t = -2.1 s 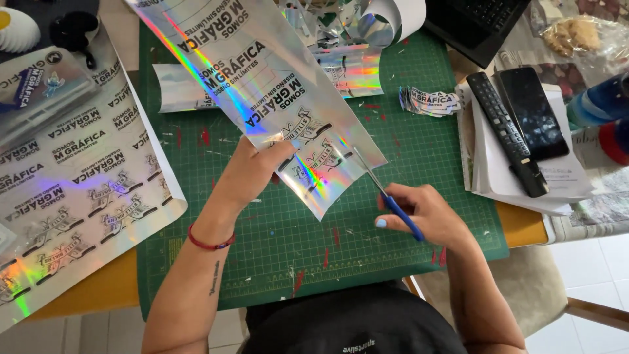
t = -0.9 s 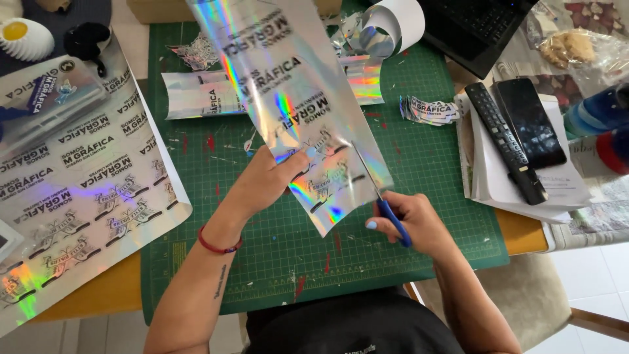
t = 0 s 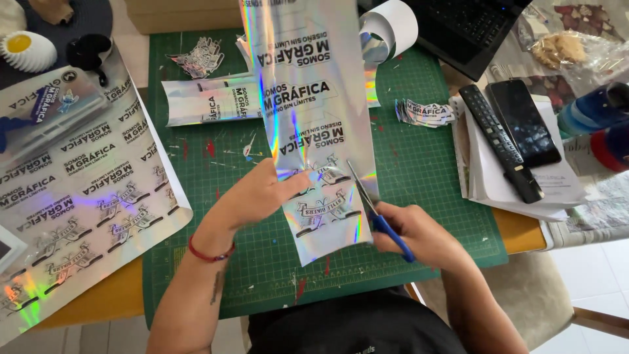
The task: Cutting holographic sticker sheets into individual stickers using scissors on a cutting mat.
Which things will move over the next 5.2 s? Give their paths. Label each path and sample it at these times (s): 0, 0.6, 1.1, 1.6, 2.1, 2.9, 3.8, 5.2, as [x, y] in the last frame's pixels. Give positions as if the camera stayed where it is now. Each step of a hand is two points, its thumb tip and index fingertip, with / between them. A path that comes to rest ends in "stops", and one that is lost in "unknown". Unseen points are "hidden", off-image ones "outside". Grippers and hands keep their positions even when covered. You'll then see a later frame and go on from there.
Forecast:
blue-handled scissors: [376, 215] [372, 213] [377, 202] [381, 199] [385, 189] [408, 172] [421, 142] [446, 128]
printed holographic sticker strip: [314, 113] [318, 114] [327, 122] [340, 133] [348, 149] [366, 174] [366, 185] [361, 184]
left hand: [303, 177]/[290, 197] [314, 178]/[333, 179] [317, 191]/[335, 184] [332, 205]/[352, 207] [351, 210]/[364, 218] [365, 238]/[370, 247] [352, 244]/[376, 215] [342, 242]/[348, 251]
right hand: [369, 240]/[372, 233] [351, 229]/[358, 223] [351, 218]/[355, 212] [354, 208]/[358, 204] [357, 199]/[364, 201] [374, 182]/[380, 184] [388, 163]/[390, 154] [403, 143]/[405, 135]

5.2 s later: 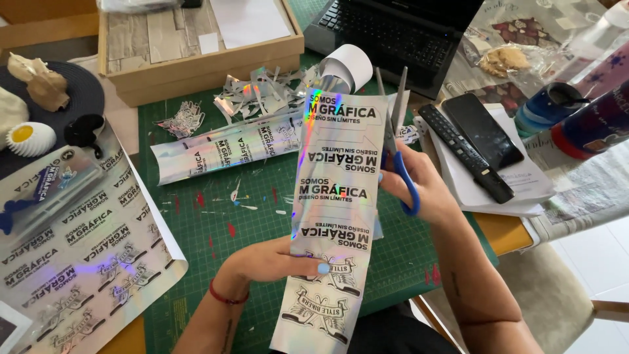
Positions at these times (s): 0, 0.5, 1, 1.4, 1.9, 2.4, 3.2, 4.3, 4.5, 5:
blue-handled scissors: [395, 152] [392, 145] [409, 153] [360, 171] [363, 158] [365, 156] [232, 60] [398, 163] [402, 165] [387, 166]
printed holographic sticker strip: [336, 211] [338, 214] [255, 165] [176, 172] [97, 194] [73, 200] [35, 213] [273, 188] [316, 210] [312, 225]
thin blank holographic offcut: [389, 167] [389, 167] [389, 167] [389, 167] [353, 172] [350, 135] [189, 76] hidden hidden hidden
left hand: [327, 268]/[334, 276] [335, 268]/[341, 279] [289, 204]/[297, 186] [230, 181]/[232, 167] [153, 180]/[148, 168] [117, 180]/[130, 168] [81, 194]/[83, 176] [329, 227]/[330, 231] [346, 314]/[366, 308] [316, 207]/[323, 183]
right hand: [361, 171]/[363, 163] [371, 168]/[379, 173] [380, 173]/[384, 163] [367, 196]/[374, 178] [361, 181]/[374, 159] [379, 176]/[378, 158] [246, 61]/[244, 45] [375, 176]/[383, 155] [387, 179]/[391, 159] [376, 181]/[379, 160]

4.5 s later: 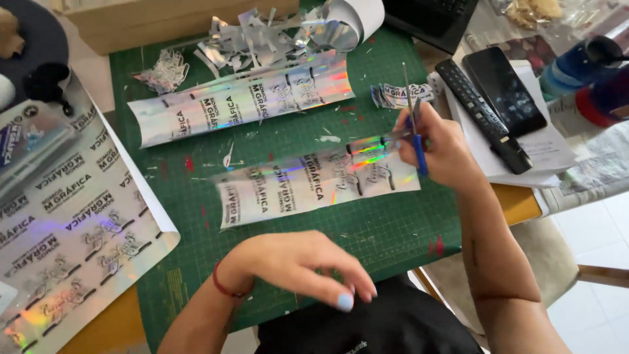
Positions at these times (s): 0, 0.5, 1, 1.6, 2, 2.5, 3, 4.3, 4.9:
blue-handled scissors: [415, 133] [398, 133] [402, 238] [373, 214] stops
printed holographic sticker strip: [316, 180] [312, 196] [296, 186] [302, 194] [303, 195] [305, 197] [305, 197] [311, 212] [313, 211]
left hand: [352, 298]/[372, 290] [317, 177]/[325, 151] [299, 163]/[292, 145] [307, 167]/[301, 150] [306, 167]/[302, 149] [308, 169]/[305, 151] [309, 169]/[306, 151] [316, 169]/[318, 180] [319, 170]/[321, 180]
right hand: [396, 148]/[403, 125] [384, 149]/[389, 126] [394, 262]/[407, 257] [367, 243]/[373, 233] [368, 244]/[377, 235] [370, 245]/[377, 237] [373, 249]/[381, 243] [365, 244]/[373, 240] [370, 242]/[378, 242]

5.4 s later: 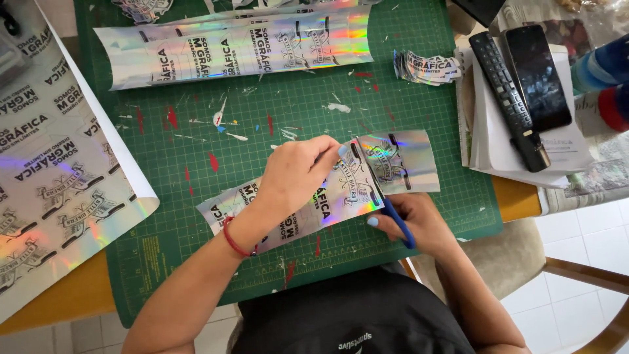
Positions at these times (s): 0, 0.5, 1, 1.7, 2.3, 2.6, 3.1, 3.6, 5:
blue-handled scissors: [384, 199] [385, 186] [389, 208] [377, 202] [376, 198] [379, 201] [383, 197] [399, 166] [394, 190]
printed holographic sticker strip: [305, 205] [307, 198] [295, 164] [304, 176] [314, 194] [319, 202] [309, 200] [323, 200] [335, 154]
left hand: [336, 149]/[338, 163] [329, 168]/[334, 151] [299, 132]/[296, 123] [308, 145]/[310, 145] [313, 156]/[321, 163] [324, 162]/[330, 169] [323, 154]/[325, 160] [341, 154]/[345, 155] [312, 144]/[312, 149]
right hand: [371, 221]/[379, 224] [371, 204]/[384, 215] [378, 239]/[385, 228] [367, 229]/[379, 225] [365, 222]/[373, 216] [361, 220]/[373, 217] [375, 224]/[385, 223] [380, 185]/[381, 184] [385, 226]/[392, 211]

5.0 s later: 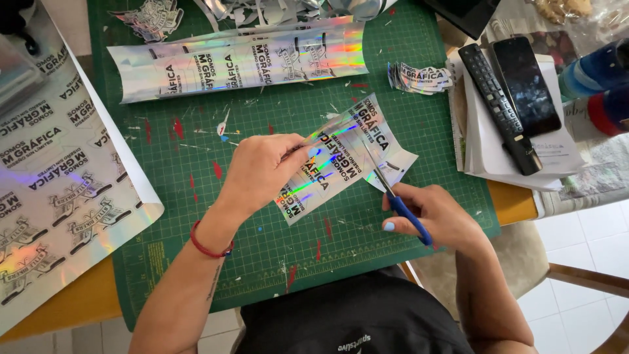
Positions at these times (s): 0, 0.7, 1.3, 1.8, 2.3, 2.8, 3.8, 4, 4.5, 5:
blue-handled scissors: [391, 195] [395, 197] [395, 206] [392, 205] [398, 209] [412, 202] [388, 204] stops
printed holographic sticker strip: [332, 160] [332, 165] [333, 182] [334, 192] [338, 209] [361, 188] [343, 150] [346, 153] [354, 172] [352, 188]
left hand: [311, 152]/[311, 156] [311, 157]/[313, 166] [318, 170]/[321, 180] [335, 176]/[328, 200] [354, 190]/[340, 211] [341, 184]/[337, 198] [314, 141]/[311, 140] [314, 143]/[315, 145] [324, 162]/[329, 168] [333, 174]/[333, 182]
right hand: [382, 230]/[390, 216] [385, 226]/[395, 221] [389, 235]/[398, 226] [384, 227]/[391, 222] [387, 236]/[401, 231] [394, 218]/[401, 220] [380, 235]/[386, 220] [376, 229]/[382, 216] [375, 223]/[381, 216] [377, 224]/[386, 220]

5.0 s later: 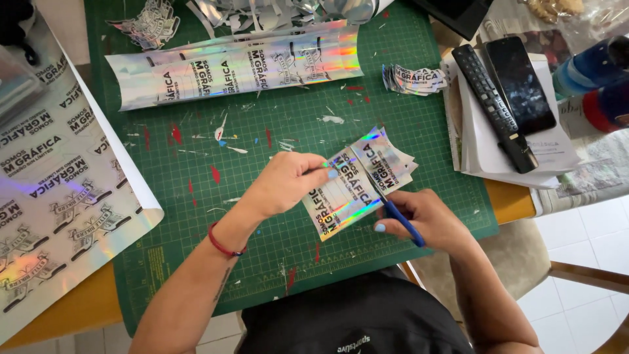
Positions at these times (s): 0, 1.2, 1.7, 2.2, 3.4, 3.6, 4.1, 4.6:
blue-handled scissors: [385, 202] [377, 207] [384, 206] [388, 208] [387, 206] [394, 207] [393, 205] [449, 202]
printed holographic sticker strip: [349, 190] [330, 159] [327, 158] [334, 157] [359, 192] [363, 193] [365, 193] [380, 184]
left hand: [329, 176]/[330, 185] [311, 144]/[311, 144] [311, 149]/[313, 148] [307, 149]/[310, 157] [341, 169]/[343, 178] [342, 165]/[345, 171] [340, 167]/[343, 178] [363, 159]/[362, 145]
right hand: [374, 226]/[383, 221] [371, 237]/[379, 224] [377, 231]/[388, 225] [382, 232]/[393, 226] [378, 232]/[386, 225] [381, 231]/[388, 226] [381, 220]/[394, 226] [445, 231]/[442, 233]

